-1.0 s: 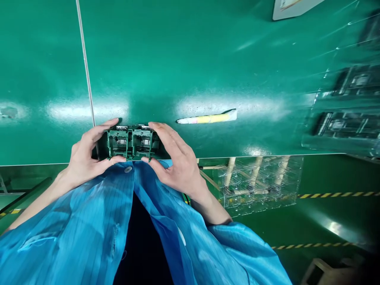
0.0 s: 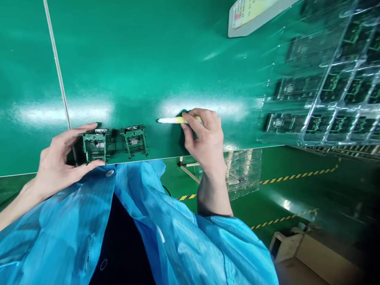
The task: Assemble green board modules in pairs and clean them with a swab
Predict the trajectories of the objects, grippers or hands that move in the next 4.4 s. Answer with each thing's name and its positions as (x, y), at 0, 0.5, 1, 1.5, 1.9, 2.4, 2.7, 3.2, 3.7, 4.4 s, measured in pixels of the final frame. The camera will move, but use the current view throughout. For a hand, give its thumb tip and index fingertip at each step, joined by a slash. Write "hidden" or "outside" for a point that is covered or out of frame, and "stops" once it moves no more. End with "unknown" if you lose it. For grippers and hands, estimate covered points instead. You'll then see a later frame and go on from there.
white and yellow cleaning swab: (180, 120) (150, 171) (128, 162) (130, 160) (133, 160) (141, 165) (134, 162) (126, 161) (125, 161) (136, 163)
green board module: (95, 146) (100, 152) (100, 153) (101, 155) (102, 155) (102, 154) (102, 155) (99, 153) (101, 153) (102, 154)
left hand: (105, 165)/(88, 126) (104, 169)/(92, 137) (107, 171)/(96, 139) (106, 170)/(98, 141) (106, 172)/(98, 141) (107, 171)/(94, 140) (107, 171)/(96, 139) (106, 172)/(94, 136) (107, 170)/(96, 137) (108, 172)/(99, 139)
right hand: (184, 123)/(180, 116) (159, 174)/(151, 169) (132, 166)/(124, 161) (130, 164)/(122, 159) (132, 163)/(124, 158) (151, 166)/(141, 161) (136, 166)/(131, 161) (127, 165)/(121, 159) (127, 165)/(121, 159) (135, 166)/(131, 161)

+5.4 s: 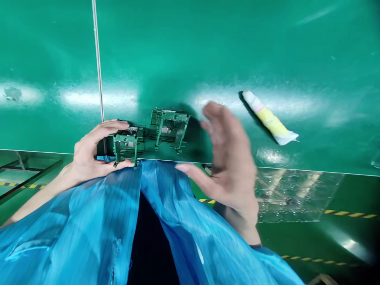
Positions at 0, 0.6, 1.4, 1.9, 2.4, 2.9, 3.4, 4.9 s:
green board module: (126, 146) (132, 146) (130, 151) (130, 151) (125, 154) (118, 157) (126, 153) (92, 80)
green board module: (170, 129) (165, 147) (164, 155) (164, 158) (163, 172) (161, 169) (168, 163) hidden
left hand: (134, 169)/(121, 130) (137, 168)/(130, 127) (135, 171)/(129, 132) (134, 172)/(125, 130) unknown
right hand: (182, 152)/(220, 100) (167, 162)/(172, 128) (165, 174)/(174, 138) (162, 175)/(174, 134) (159, 190)/(172, 149) (164, 191)/(169, 150) (164, 183)/(174, 138) unknown

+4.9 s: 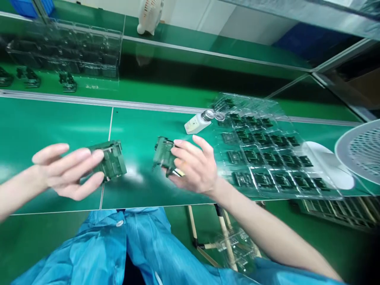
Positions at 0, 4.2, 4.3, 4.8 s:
green board module: hidden (86, 108) (105, 141) (121, 168)
left hand: (98, 165)/(77, 153) (93, 110)/(83, 107) (111, 144)/(103, 138) (116, 189)/(114, 161)

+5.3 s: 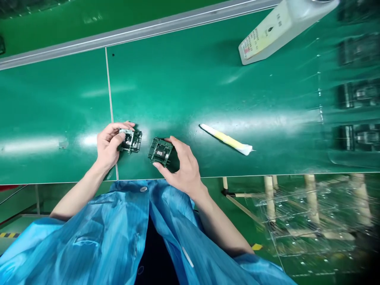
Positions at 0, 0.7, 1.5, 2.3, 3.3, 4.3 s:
green board module: (130, 140) (135, 148) (135, 148) (127, 157) (131, 156) (128, 157)
green board module: (161, 151) (162, 154) (170, 153) (142, 159) (154, 159) (161, 154)
left hand: (127, 133)/(129, 130) (129, 168)/(114, 127) (129, 167)/(117, 128) (134, 173)/(131, 140) (137, 172)/(128, 137) (132, 169)/(129, 143)
right hand: (154, 162)/(168, 135) (155, 165)/(168, 138) (163, 162)/(169, 136) (146, 169)/(139, 146) (150, 169)/(156, 139) (174, 173)/(183, 134)

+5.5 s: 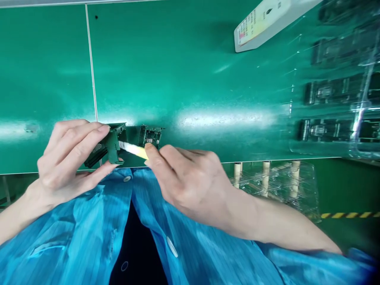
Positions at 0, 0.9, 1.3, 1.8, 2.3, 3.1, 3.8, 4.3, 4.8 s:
white and yellow cleaning swab: (145, 154) (159, 143) (209, 119) stops
green board module: (110, 145) (107, 144) (113, 140) (140, 152) (128, 157) (125, 156) (122, 154) (113, 129) (111, 130)
green board module: (152, 137) (152, 137) (152, 137) (164, 145) (155, 154) (147, 153) (149, 155) (167, 135) (193, 120)
left hand: (120, 160)/(111, 125) (115, 159)/(102, 123) (116, 152)/(107, 121) (139, 169)/(142, 133) (126, 177)/(122, 137) (130, 175)/(120, 139) (125, 176)/(121, 134) (99, 142)/(74, 125) (92, 132)/(57, 114)
right hand: (161, 160)/(148, 147) (174, 149)/(164, 135) (187, 146)/(203, 117) (159, 161)/(164, 127) (151, 171)/(157, 135) (153, 170)/(147, 138) (149, 171)/(150, 133) (167, 162)/(153, 161) (184, 146)/(180, 149)

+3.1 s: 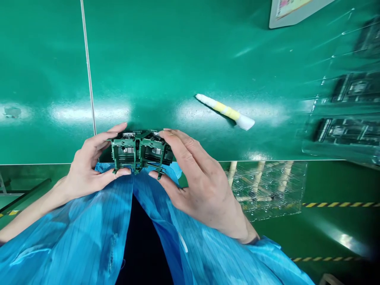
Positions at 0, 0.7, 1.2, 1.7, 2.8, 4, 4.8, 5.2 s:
white and yellow cleaning swab: (226, 111) (226, 111) (226, 111) (226, 111) (226, 111) (227, 108) (177, 156) (235, 105)
green board module: (125, 152) (122, 151) (109, 121) (104, 124) (74, 89) (98, 90) stops
green board module: (153, 152) (156, 154) (185, 132) hidden (160, 111) (132, 154) (129, 151) (140, 138)
left hand: (130, 172)/(120, 132) (125, 175)/(121, 126) (94, 135)/(59, 113) (83, 124)/(24, 96) (60, 97)/(77, 79) (139, 179)/(130, 131) (136, 176)/(124, 128) (147, 160)/(140, 119)
right hand: (158, 169)/(154, 133) (153, 172)/(159, 127) (177, 163)/(163, 166) unknown

